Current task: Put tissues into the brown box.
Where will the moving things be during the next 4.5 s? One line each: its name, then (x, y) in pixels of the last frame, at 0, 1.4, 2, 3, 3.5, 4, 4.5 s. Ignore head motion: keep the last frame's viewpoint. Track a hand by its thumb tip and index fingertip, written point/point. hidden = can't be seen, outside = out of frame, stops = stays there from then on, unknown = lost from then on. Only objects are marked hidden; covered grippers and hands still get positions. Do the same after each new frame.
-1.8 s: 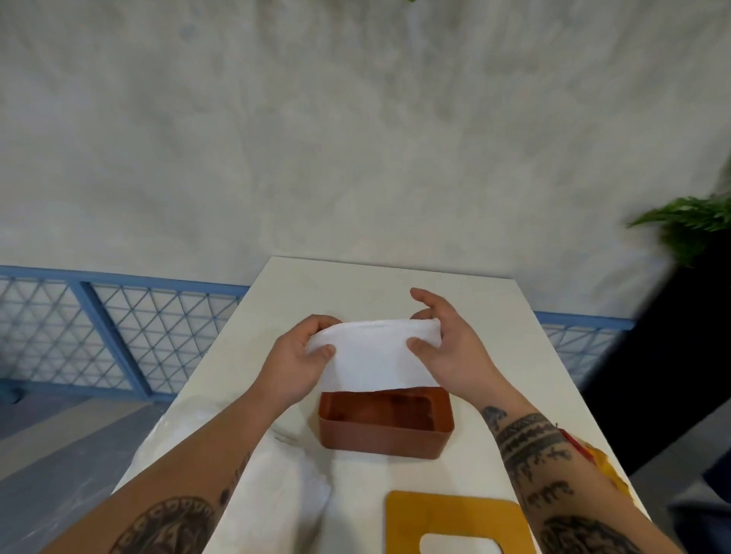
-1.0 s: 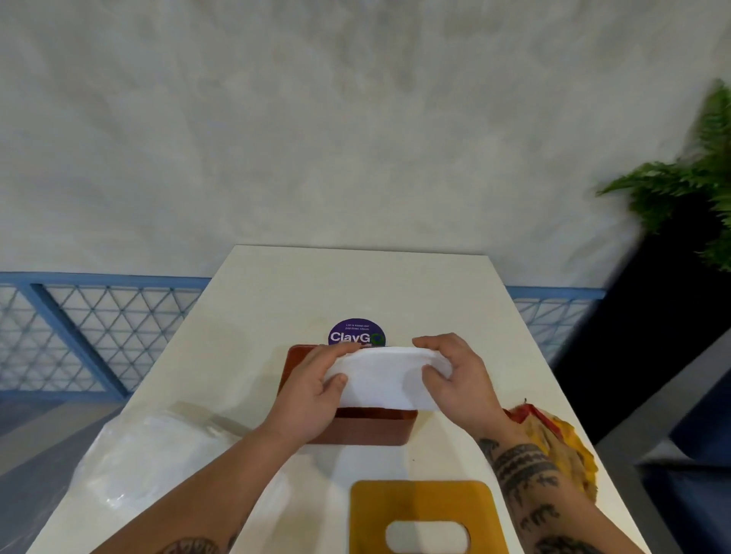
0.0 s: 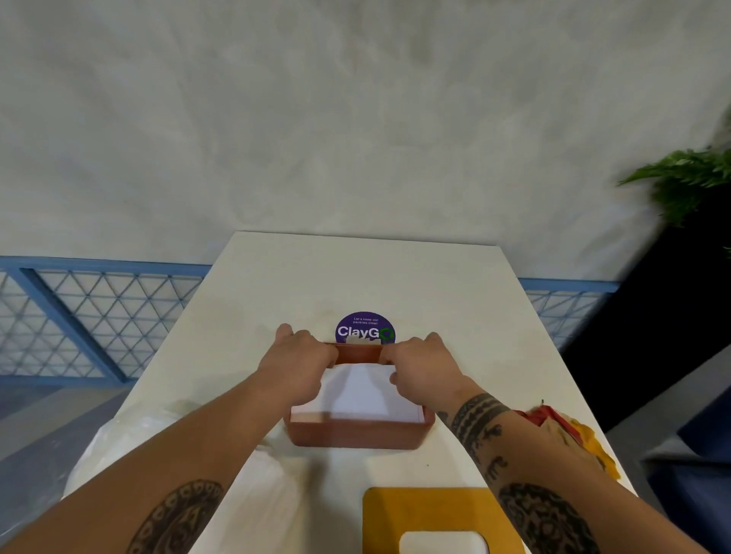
folded white tissues: hidden hidden hidden (218, 504) (266, 422) (285, 360) (299, 382)
left hand: (309, 366)/(326, 360) (215, 481)/(221, 443) (185, 464)/(206, 436) (178, 418)/(211, 398) (218, 422)/(228, 353) (250, 357)/(257, 324) (255, 368)/(243, 350)
right hand: (398, 367)/(386, 360) (236, 479)/(260, 484) (242, 476)/(243, 473) (279, 410)/(254, 404) (331, 369)/(314, 372) (347, 312)/(342, 281) (332, 381)/(337, 344)

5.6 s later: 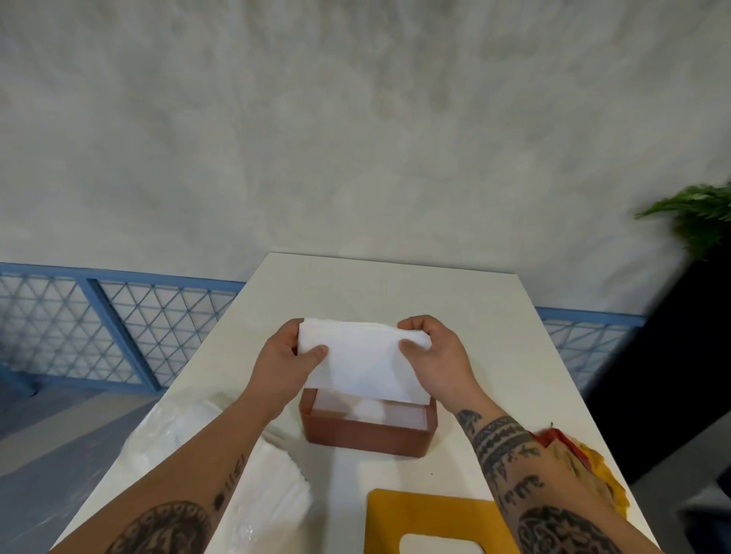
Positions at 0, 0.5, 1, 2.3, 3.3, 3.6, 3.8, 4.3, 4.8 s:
folded white tissues: (363, 360) (373, 390) (369, 396) (273, 461) stops
folded white tissues: hidden hidden hidden hidden (249, 479) (263, 480) (266, 491) (257, 447) (207, 403)
left hand: (323, 346)/(319, 326) (335, 364)/(340, 352) (324, 372)/(330, 370) (228, 457)/(237, 434) (216, 456)/(226, 436) (208, 453)/(221, 440) (211, 453)/(221, 445) (234, 447)/(229, 423) (179, 408)/(183, 382)
right hand: (408, 341)/(401, 330) (408, 374)/(398, 366) (409, 383)/(394, 378) (268, 466)/(285, 452) (285, 453)/(288, 461) (313, 442)/(318, 439) (293, 442)/(319, 445) (292, 410)/(285, 393) (260, 399)/(254, 341)

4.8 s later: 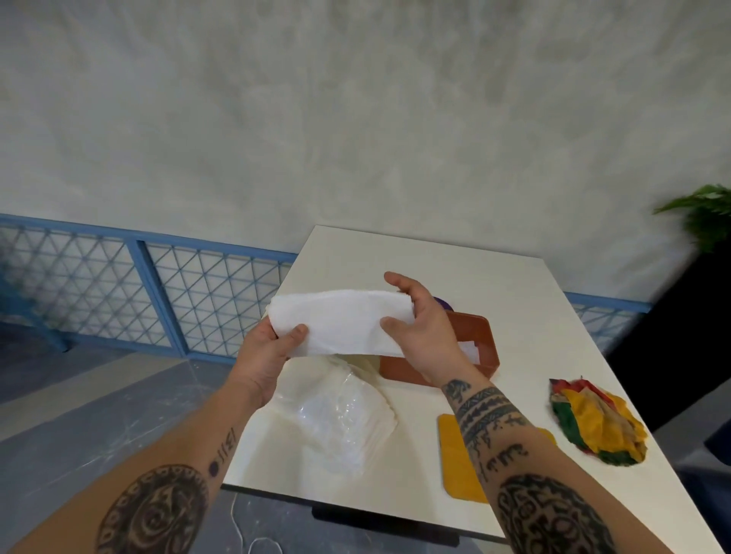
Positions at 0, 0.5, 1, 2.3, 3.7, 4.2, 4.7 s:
folded white tissues: (342, 323) (321, 357) (373, 315) (465, 314) (442, 341) stops
left hand: (307, 331)/(302, 314) (281, 384)/(281, 344) (326, 349)/(323, 306) (400, 307)/(410, 300) (362, 332)/(364, 334) (331, 378)/(332, 382) (327, 376)/(326, 388)
right hand: (388, 321)/(386, 275) (363, 358)/(363, 326) (406, 308)/(404, 287) (479, 323)/(464, 313) (424, 329)/(412, 321) (373, 395)/(379, 394) (365, 395)/(365, 399)

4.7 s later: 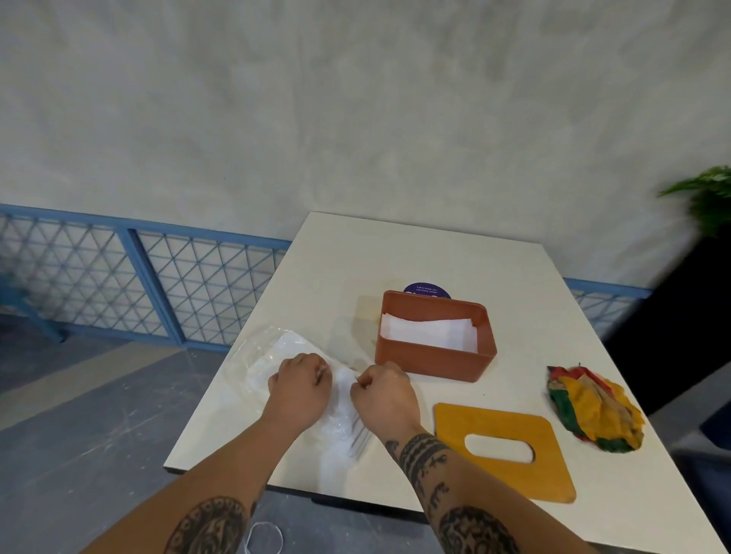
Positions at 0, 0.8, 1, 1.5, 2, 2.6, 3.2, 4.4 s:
folded white tissues: hidden (358, 392) (373, 386) (360, 333) (334, 337) (321, 350) (390, 295) (432, 330)
left hand: (320, 366)/(320, 378) (312, 366)/(316, 374) (312, 367)/(317, 373) (310, 314)/(317, 314) (292, 335)/(287, 322) (282, 354)/(269, 322) (347, 288)/(343, 246) (398, 303)/(402, 299)
right hand: (359, 385)/(359, 389) (391, 365)/(385, 358) (407, 347)/(397, 344) (382, 292)/(368, 291) (377, 331)/(386, 281) (369, 359)/(373, 312) (432, 282)/(424, 268) (461, 312)/(452, 307)

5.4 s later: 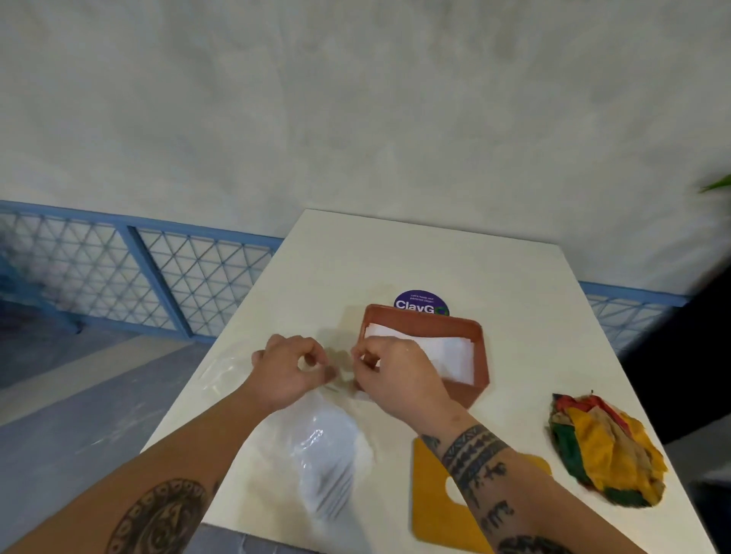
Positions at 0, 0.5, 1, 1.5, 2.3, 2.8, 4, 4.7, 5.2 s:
folded white tissues: hidden hidden hidden (284, 450) (332, 397) (288, 347) (427, 338) (430, 350) (423, 354)
left hand: (335, 369)/(324, 366) (287, 401)/(306, 374) (280, 394)/(295, 367) (274, 394)/(289, 366) (332, 387)/(350, 373) (317, 326)/(328, 309) (370, 317)/(370, 311) (365, 337)/(381, 323) (376, 324)/(392, 316)
right hand: (356, 359)/(352, 358) (323, 425)/(336, 420) (326, 431)/(329, 429) (352, 395)/(355, 394) (393, 353)/(387, 349) (351, 336)/(356, 332) (458, 325)/(451, 319) (445, 343)/(437, 329) (456, 346)/(441, 344)

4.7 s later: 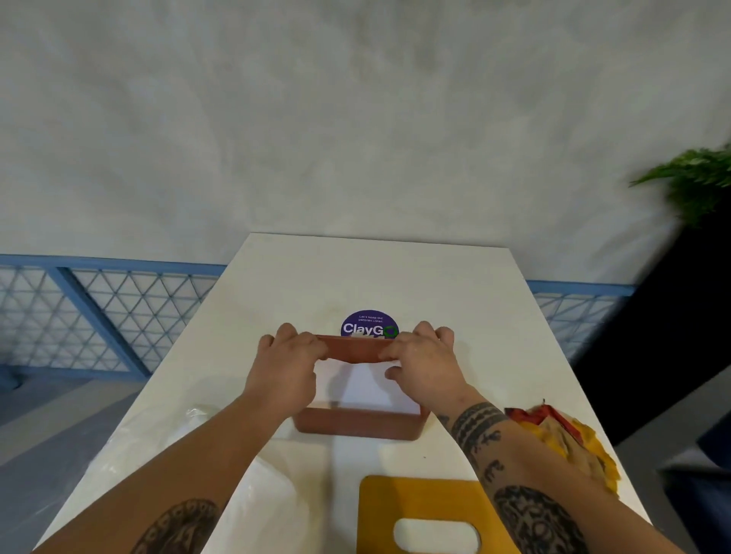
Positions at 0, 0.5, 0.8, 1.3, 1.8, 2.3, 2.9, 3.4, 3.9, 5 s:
folded white tissues: (358, 386) (346, 395) (266, 450) stops
folded white tissues: hidden hidden hidden hidden (237, 496) (258, 488) (188, 421) (177, 423) (195, 362) (325, 310)
folded white tissues: hidden hidden hidden hidden hidden hidden hidden (240, 515) (259, 430) (337, 335)
left hand: (302, 371)/(321, 354) (310, 358)/(329, 345) (264, 402)/(252, 405) (204, 472)/(223, 441) (190, 467)/(212, 440) (257, 536)/(270, 455) (162, 407)/(174, 399) (150, 405)/(162, 395) (179, 370)/(196, 378) (321, 289)/(329, 284)
right hand: (389, 368)/(380, 354) (399, 372)/(384, 370) (316, 380)/(310, 366) (261, 499)/(281, 479) (279, 473)/(284, 472) (286, 457)/(286, 446) (259, 508)/(283, 484) (261, 486)/(261, 486) (283, 393)/(282, 378) (352, 303)/(352, 311)

